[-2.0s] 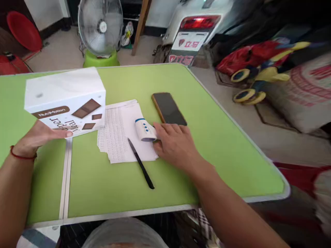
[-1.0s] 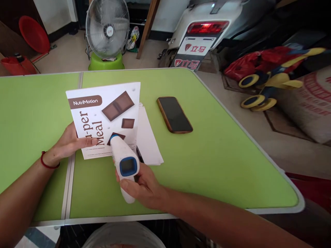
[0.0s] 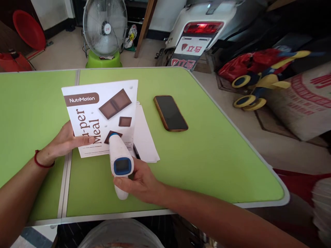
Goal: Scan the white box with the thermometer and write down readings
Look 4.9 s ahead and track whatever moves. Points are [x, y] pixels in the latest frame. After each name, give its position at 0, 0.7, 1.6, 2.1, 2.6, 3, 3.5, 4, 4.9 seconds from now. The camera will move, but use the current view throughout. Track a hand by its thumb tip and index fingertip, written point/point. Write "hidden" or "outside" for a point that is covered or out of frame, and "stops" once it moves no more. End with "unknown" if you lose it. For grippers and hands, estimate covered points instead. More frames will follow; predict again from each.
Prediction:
white NutriMotion box: [101, 117] [101, 117] [61, 86] [68, 96] [82, 95] stops
white and blue infrared thermometer: [121, 163] [121, 162] [159, 121] [154, 133] [159, 130] [161, 134] stops
black pen: [137, 152] [137, 152] [137, 152] [137, 152] [137, 152] [145, 164] [161, 153] [176, 154] [164, 153]
left hand: [97, 142]/[97, 126] [96, 145]/[98, 127] [76, 121]/[67, 101] [76, 120]/[66, 102] [87, 135]/[77, 110] [113, 174]/[126, 153] unknown
right hand: [114, 181]/[118, 174] [113, 182]/[114, 171] [153, 139]/[151, 122] [156, 140]/[153, 130] [159, 136]/[158, 128] [137, 159]/[138, 152] [157, 146]/[149, 132] [153, 142]/[141, 140] [139, 155]/[138, 154]

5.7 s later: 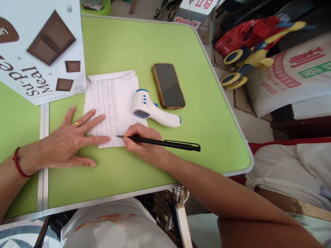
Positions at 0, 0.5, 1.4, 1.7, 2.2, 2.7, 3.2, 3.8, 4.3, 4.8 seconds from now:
black pen: [158, 142] [158, 144] [161, 142] [159, 143] [159, 143] [163, 141] [161, 142] [162, 142] [175, 148] [164, 142]
right hand: [125, 139]/[127, 143] [126, 138]/[126, 144] [127, 138]/[129, 143] [127, 138]/[128, 143] [127, 137]/[129, 143] [129, 137]/[131, 141] [128, 137]/[131, 142] [128, 137]/[131, 142] [139, 130]/[137, 133] [136, 127]/[133, 128]

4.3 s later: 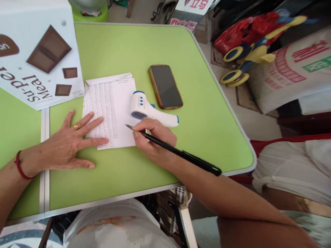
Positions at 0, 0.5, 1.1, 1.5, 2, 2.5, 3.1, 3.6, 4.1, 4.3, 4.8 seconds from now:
black pen: [172, 149] [165, 144] [141, 142] [131, 143] [128, 144] [152, 136] [154, 138] [147, 139] [142, 144] [145, 142] [147, 139]
left hand: [95, 164]/[107, 142] [92, 164]/[105, 142] [90, 146]/[96, 125] [91, 149]/[96, 125] [91, 149]/[93, 121] [82, 129]/[80, 123] [82, 129]/[83, 122] [82, 128]/[82, 121] [82, 129]/[82, 124] [82, 130]/[80, 131] [90, 146]/[88, 138]
right hand: [136, 132]/[134, 135] [133, 128]/[129, 130] [127, 130]/[118, 126] [116, 142]/[113, 131] [113, 158]/[112, 134] [134, 123]/[130, 126] [132, 125]/[131, 128] [124, 134]/[125, 131] [122, 135]/[122, 138] [126, 131]/[125, 135] [128, 129]/[129, 130]

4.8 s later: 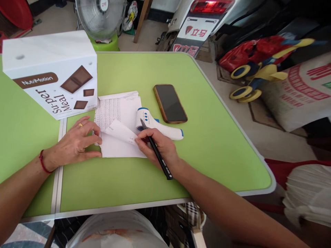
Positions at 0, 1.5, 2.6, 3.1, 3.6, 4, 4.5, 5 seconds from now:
white NutriMotion box: [54, 78] [54, 78] [54, 78] [54, 79] [54, 63] [89, 92] [86, 98] [88, 97]
white and blue infrared thermometer: [156, 126] [156, 126] [156, 126] [156, 126] [156, 126] [149, 126] [122, 145] [112, 144]
black pen: [156, 149] [165, 147] [153, 158] [132, 163] [132, 188] stops
left hand: [102, 152]/[101, 145] [101, 143]/[107, 145] [92, 135]/[87, 126] [68, 116]/[61, 100] [69, 109]/[62, 94] [85, 125]/[80, 108] [84, 127]/[79, 106] [85, 130]/[82, 111]
right hand: [137, 139]/[139, 140] [143, 135]/[147, 137] [134, 152]/[126, 144] [137, 152]/[117, 151] [144, 140]/[132, 132] [150, 132]/[148, 119] [114, 160]/[112, 156] [105, 157]/[105, 153]

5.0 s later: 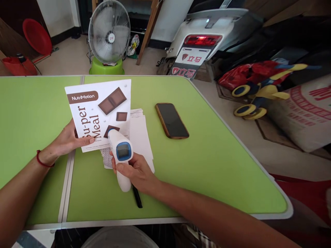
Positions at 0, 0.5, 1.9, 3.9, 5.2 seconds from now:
white NutriMotion box: [101, 114] [100, 113] [100, 113] [90, 105] [90, 105]
white and blue infrared thermometer: [122, 153] [121, 151] [120, 152] [157, 144] [163, 143]
black pen: [137, 196] [137, 196] [137, 196] [137, 196] [177, 178]
left hand: [97, 141]/[94, 124] [97, 140]/[94, 130] [97, 141]/[96, 129] [80, 127]/[56, 101] [111, 161]/[118, 155]
right hand: [113, 166]/[113, 163] [114, 165]/[115, 162] [112, 165]/[114, 163] [160, 152]/[157, 142] [150, 161]/[157, 168]

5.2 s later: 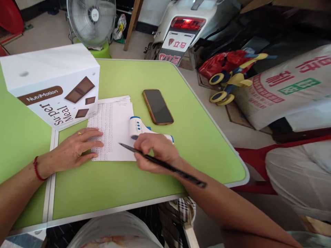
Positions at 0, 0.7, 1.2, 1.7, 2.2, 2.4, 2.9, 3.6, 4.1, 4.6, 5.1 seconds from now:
black pen: [161, 164] [152, 161] [159, 153] [151, 160] [152, 161] [152, 160] stops
left hand: [97, 153]/[105, 145] [98, 156]/[108, 152] [102, 158]/[112, 152] [101, 156]/[112, 155] stops
right hand: [136, 149]/[143, 156] [121, 156]/[124, 159] [127, 149]/[130, 151] [124, 154]/[126, 159] [124, 155]/[125, 159] [125, 154]/[126, 158] [126, 154]/[127, 158] stops

